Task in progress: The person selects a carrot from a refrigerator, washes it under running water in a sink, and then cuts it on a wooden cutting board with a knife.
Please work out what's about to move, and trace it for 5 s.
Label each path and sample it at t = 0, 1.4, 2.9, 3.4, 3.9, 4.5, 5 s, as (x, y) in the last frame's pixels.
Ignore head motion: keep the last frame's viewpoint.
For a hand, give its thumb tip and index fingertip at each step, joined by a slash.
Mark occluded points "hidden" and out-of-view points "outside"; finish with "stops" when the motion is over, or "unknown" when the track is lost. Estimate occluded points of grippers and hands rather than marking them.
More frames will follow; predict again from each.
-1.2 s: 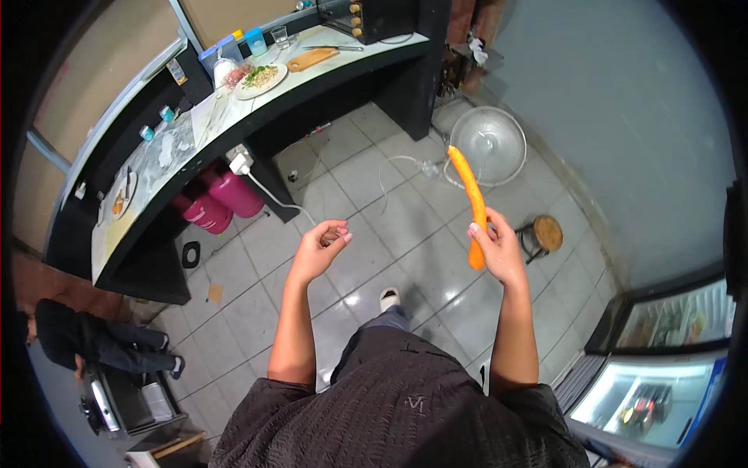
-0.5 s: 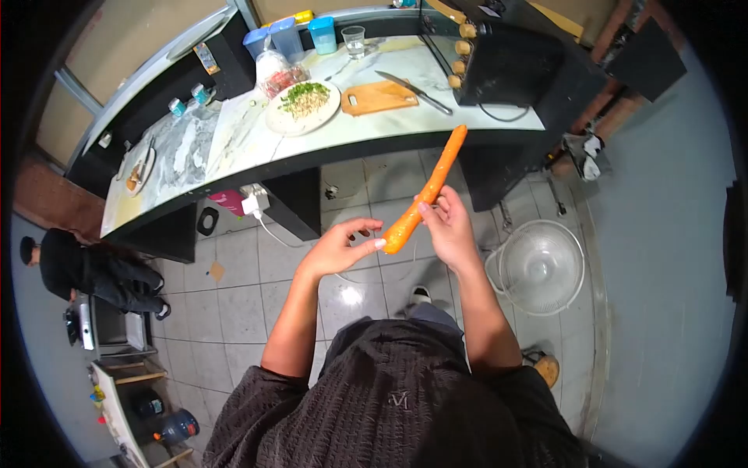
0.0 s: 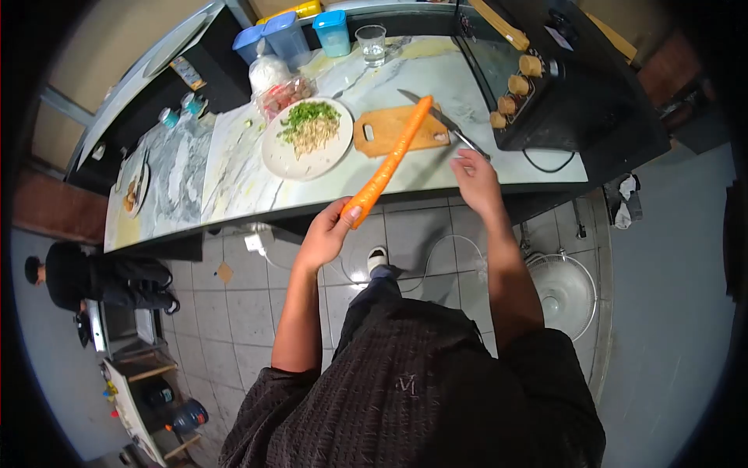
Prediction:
long orange carrot: (389, 165) (388, 111) (389, 111) (388, 117) (390, 122) stops
kitchen knife: (445, 121) (420, 108) (383, 98) (404, 97) (404, 108) (406, 104) (412, 98)
left hand: (358, 209)/(361, 206) (369, 136)/(365, 117) (375, 128)/(365, 121) (364, 127)/(365, 131) (364, 133)/(372, 140) stops
right hand: (452, 162)/(458, 154) (437, 137)/(434, 148) (402, 116)/(408, 123) (417, 117)/(422, 123) (416, 128)/(421, 134) (424, 120)/(429, 126) (420, 113)/(426, 118)

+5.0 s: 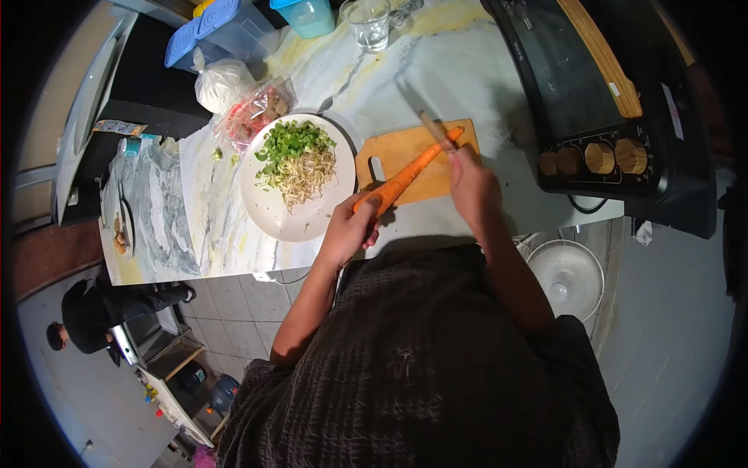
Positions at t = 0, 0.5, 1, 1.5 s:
kitchen knife: (439, 135) (426, 141) (446, 129) (406, 155)
right hand: (451, 159)/(457, 162) (444, 161)/(450, 159) (458, 159)/(462, 161) (435, 181)/(440, 183)

